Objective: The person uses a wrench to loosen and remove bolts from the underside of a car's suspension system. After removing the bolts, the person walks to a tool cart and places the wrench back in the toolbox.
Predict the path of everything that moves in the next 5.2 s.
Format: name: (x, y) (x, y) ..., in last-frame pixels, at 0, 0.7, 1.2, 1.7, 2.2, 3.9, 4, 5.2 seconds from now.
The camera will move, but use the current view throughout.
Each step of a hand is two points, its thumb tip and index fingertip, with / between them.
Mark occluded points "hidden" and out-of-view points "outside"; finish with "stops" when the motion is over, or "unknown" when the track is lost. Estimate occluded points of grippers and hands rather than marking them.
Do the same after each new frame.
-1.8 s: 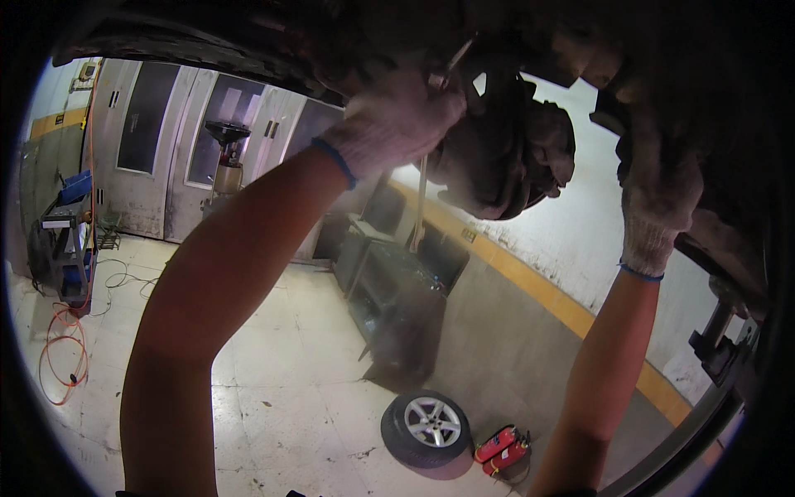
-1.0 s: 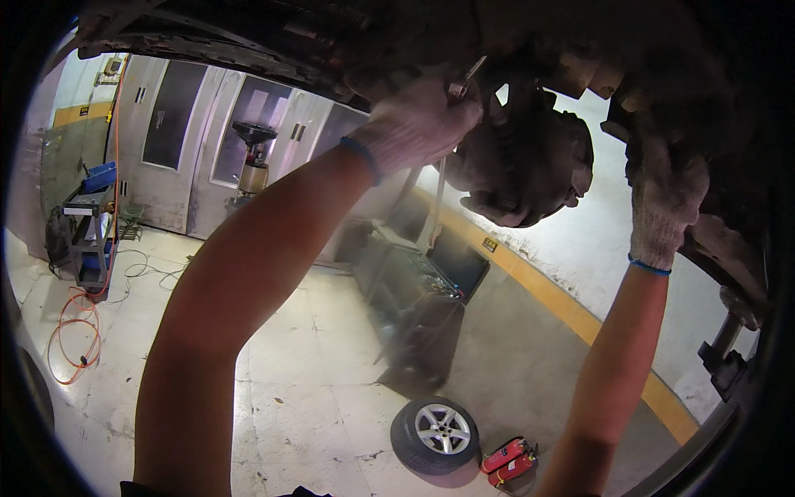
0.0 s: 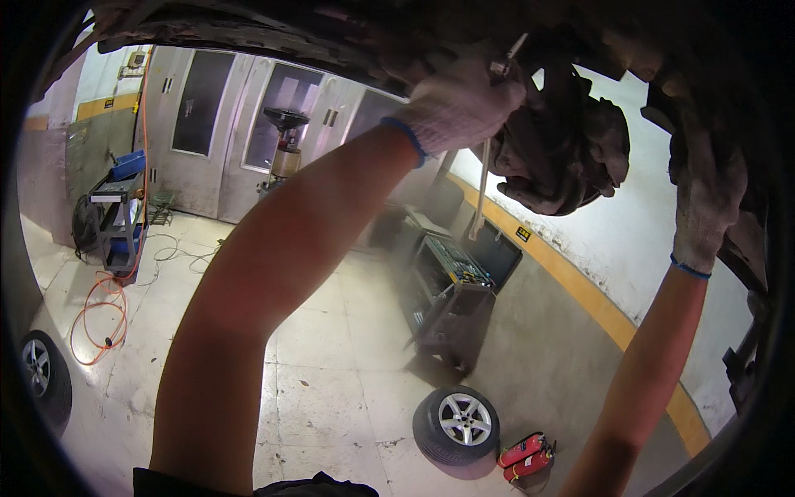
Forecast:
left hand: (507, 92)/(497, 95) (509, 85)/(505, 93) (500, 86)/(487, 85) (522, 93)/(516, 99) (524, 93)/(527, 97) (509, 84)/(501, 93) (509, 85)/(504, 91) (518, 86)/(519, 89)
right hand: (692, 135)/(693, 104) (680, 99)/(689, 96) (676, 109)/(689, 98) (684, 130)/(684, 97) (685, 134)/(682, 99) (689, 130)/(697, 105) (686, 127)/(696, 104) (666, 111)/(692, 85)

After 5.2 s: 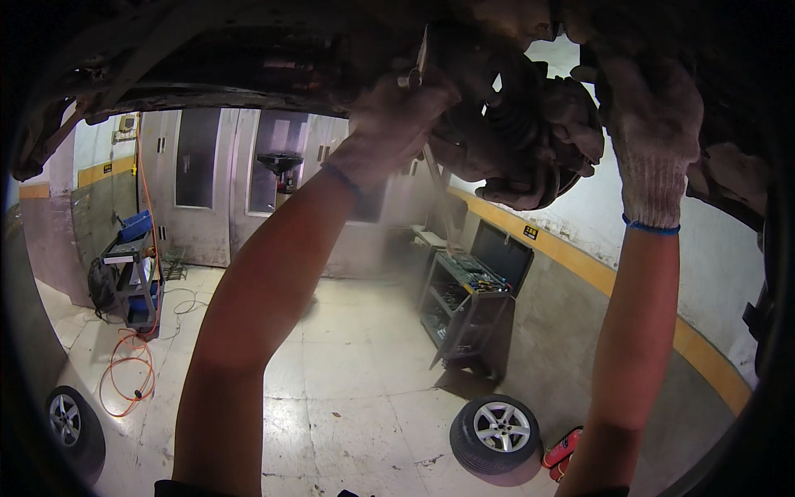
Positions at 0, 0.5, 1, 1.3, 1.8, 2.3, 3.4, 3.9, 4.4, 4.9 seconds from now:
pair of long steel combination wrenches: (425, 139) (428, 140) (434, 140) (428, 140) (418, 142) (391, 137) (382, 193) (549, 338) (495, 280) (295, 101)
left hand: (445, 91)/(451, 94) (446, 90)/(448, 96) (449, 91)/(453, 93) (448, 90)/(451, 94) (434, 95)/(435, 89) (401, 86)/(393, 92) (398, 172)/(395, 170) (527, 224)/(609, 133) (573, 32)/outside outside
right hand: (599, 66)/(614, 26) (620, 71)/(624, 36) (626, 83)/(633, 56) (632, 88)/(625, 50) (609, 49)/(618, 28) (580, 56)/(590, 24) (471, 22)/(468, 1) outside outside outside

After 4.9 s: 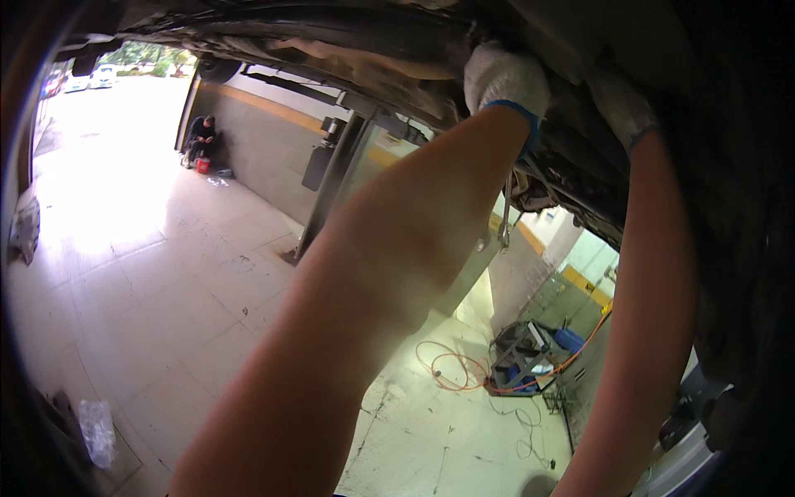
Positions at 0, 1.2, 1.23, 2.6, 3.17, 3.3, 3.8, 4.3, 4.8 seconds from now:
pair of long steel combination wrenches: (511, 168) (481, 157) (480, 156) (482, 161) (490, 165) (479, 162) (480, 162) (491, 165) (489, 163)
left hand: (515, 95)/(510, 87) (513, 81)/(510, 67) (517, 77)/(513, 62) (505, 97)/(501, 88) (528, 74)/(519, 55) (517, 81)/(512, 60) (522, 64)/(531, 47) (513, 81)/(517, 62) (513, 65)/(515, 49)
right hand: (592, 86)/(586, 73) (589, 89)/(579, 76) (589, 89)/(578, 77) (596, 80)/(585, 69) (596, 72)/(583, 75) (595, 75)/(586, 73) (606, 98)/(593, 73) stops

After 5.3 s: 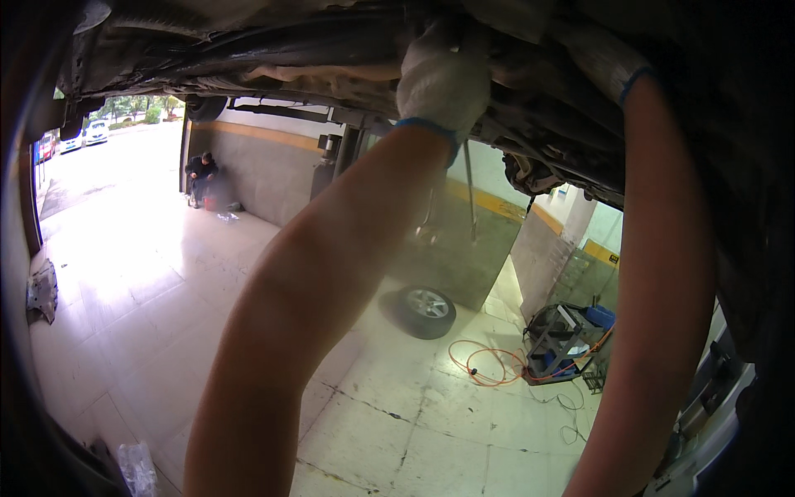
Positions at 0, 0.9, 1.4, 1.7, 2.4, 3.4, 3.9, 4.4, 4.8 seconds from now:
pair of long steel combination wrenches: (467, 155) (470, 153) (469, 153) (454, 148) (468, 149) (383, 213) hidden hidden hidden
left hand: (471, 50)/(466, 33) (465, 52)/(467, 34) (462, 44)/(462, 26) (469, 37)/(477, 33) (467, 53)/(448, 38) (422, 118)/(410, 114) unknown
right hand: (570, 49)/(557, 28) (562, 35)/(540, 29) (564, 38)/(544, 30) (563, 37)/(546, 29) (565, 40)/(546, 21) (586, 78)/(583, 54) unknown

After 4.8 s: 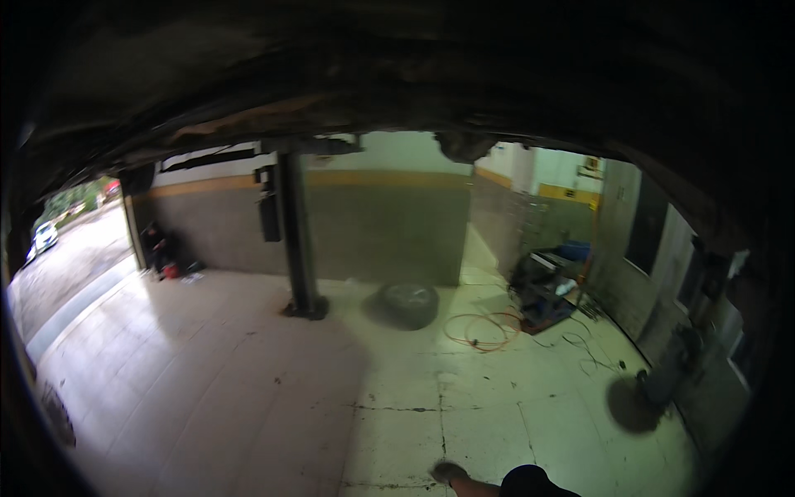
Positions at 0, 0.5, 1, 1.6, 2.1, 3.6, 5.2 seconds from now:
left hand: (157, 484)/(155, 473) outside outside outside outside (439, 459)/(446, 456) (427, 422)/(425, 427)
right hand: (431, 469)/(441, 472) outside outside outside (471, 496)/outside (469, 481)/(472, 476) (455, 423)/(450, 423)

